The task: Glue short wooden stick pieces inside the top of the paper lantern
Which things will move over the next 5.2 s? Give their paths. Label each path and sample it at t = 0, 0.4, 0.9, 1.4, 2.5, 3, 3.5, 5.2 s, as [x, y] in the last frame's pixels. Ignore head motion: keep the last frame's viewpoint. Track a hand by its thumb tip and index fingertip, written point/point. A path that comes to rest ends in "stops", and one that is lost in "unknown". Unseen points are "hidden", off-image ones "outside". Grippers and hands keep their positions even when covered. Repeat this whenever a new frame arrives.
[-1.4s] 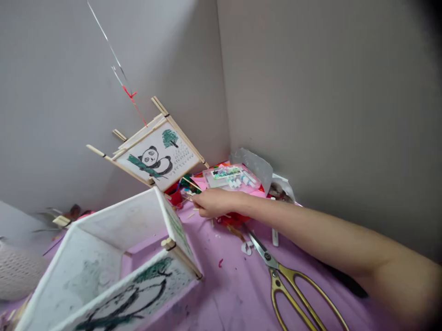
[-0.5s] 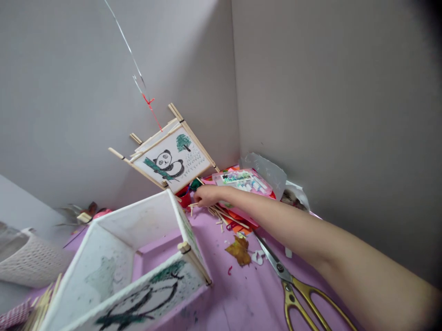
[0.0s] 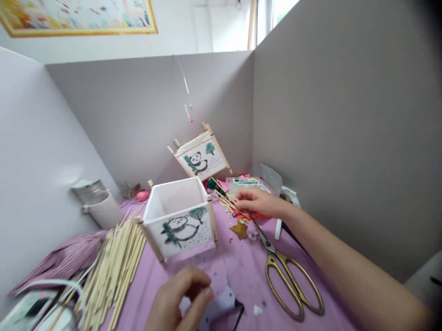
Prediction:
short wooden stick piece: [233, 200] outside [206, 330] [209, 326] outside outside outside outside
right hand: [234, 206]/[237, 209] outside outside [207, 327]/[212, 323] outside outside outside outside

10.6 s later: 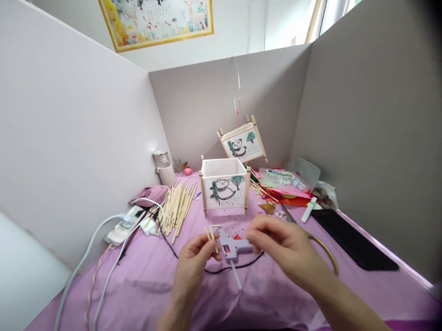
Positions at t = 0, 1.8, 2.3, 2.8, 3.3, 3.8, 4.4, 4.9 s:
short wooden stick piece: [209, 237] hidden hidden [190, 159] [207, 156] [212, 160] [206, 174] [205, 174]
short wooden stick piece: [215, 241] [231, 159] [235, 156] [233, 158] [231, 155] [229, 154] stops
right hand: [251, 234]/[252, 247] [234, 158]/[234, 160] [236, 152]/[239, 155] [236, 154]/[239, 159] [231, 152]/[234, 157] [217, 157]/[219, 161] [212, 171]/[218, 176] [209, 167]/[218, 174]

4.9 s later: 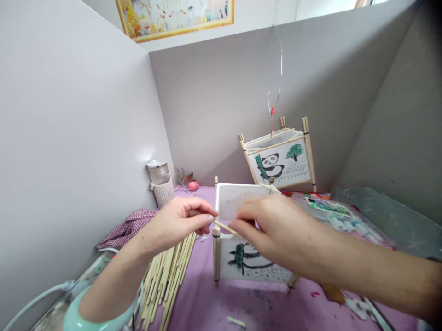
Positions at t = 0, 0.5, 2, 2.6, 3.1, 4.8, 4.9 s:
short wooden stick piece: [224, 227] [230, 229] [230, 229] [232, 231] [233, 232] stops
left hand: [215, 217]/[218, 218] [207, 216]/[210, 219] [218, 204]/[225, 209] [230, 219]/[238, 228] [232, 227]/[236, 232] [233, 225]/[245, 231] [232, 227]/[244, 233]
right hand: [235, 217]/[253, 236] [246, 212]/[252, 227] [270, 186]/[272, 190] [271, 186]/[273, 191] [271, 186]/[274, 191] [327, 199]/[339, 214] [335, 202]/[343, 217]

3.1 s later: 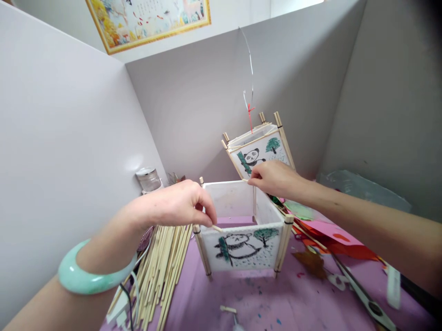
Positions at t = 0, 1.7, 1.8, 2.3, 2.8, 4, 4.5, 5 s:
gold-handled scissors: [372, 307] [372, 307] [372, 307] [372, 307] outside hidden hidden hidden
short wooden stick piece: [215, 228] [215, 229] [216, 229] [221, 201] outside hidden hidden hidden
left hand: [211, 223]/[216, 227] [210, 221]/[222, 225] [210, 223]/[222, 227] [219, 205]/[222, 207] unknown
right hand: [251, 180]/[255, 185] [299, 187]/[310, 199] [305, 188]/[314, 201] [369, 229]/[369, 243] outside unknown

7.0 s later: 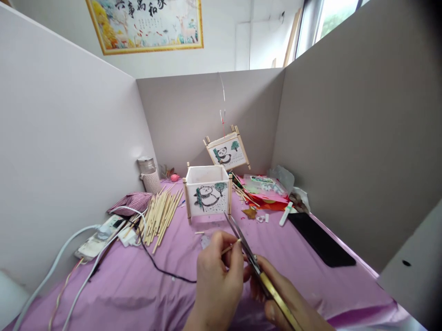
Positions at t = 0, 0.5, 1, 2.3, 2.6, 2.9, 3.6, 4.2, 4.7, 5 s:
gold-handled scissors: [260, 274] [261, 274] [256, 264] [273, 236] [274, 236] [275, 239] stops
lavender hot glue gun: [206, 243] [206, 243] [206, 243] [206, 243] [206, 243] [206, 243] [220, 247] [244, 243] [233, 240] [237, 245]
short wooden stick piece: [231, 247] [233, 247] hidden [227, 238] [225, 238] [197, 235] [184, 242] [198, 240] [210, 241] [209, 240]
left hand: [239, 243]/[240, 252] [240, 244]/[240, 252] [241, 247]/[244, 255] [230, 237]/[227, 242] [227, 240]/[225, 243] [199, 233]/[200, 238] [183, 233]/[181, 232] [197, 233]/[193, 230] [212, 238]/[210, 235] [210, 238]/[211, 233]
right hand: [269, 307]/[244, 272] [269, 307]/[245, 262] [252, 289]/[241, 257] [277, 242]/[273, 236] [278, 240]/[277, 239] [259, 245]/[256, 242] [234, 253]/[228, 246] [229, 253]/[227, 247] [214, 246]/[215, 248] [224, 252]/[220, 255]

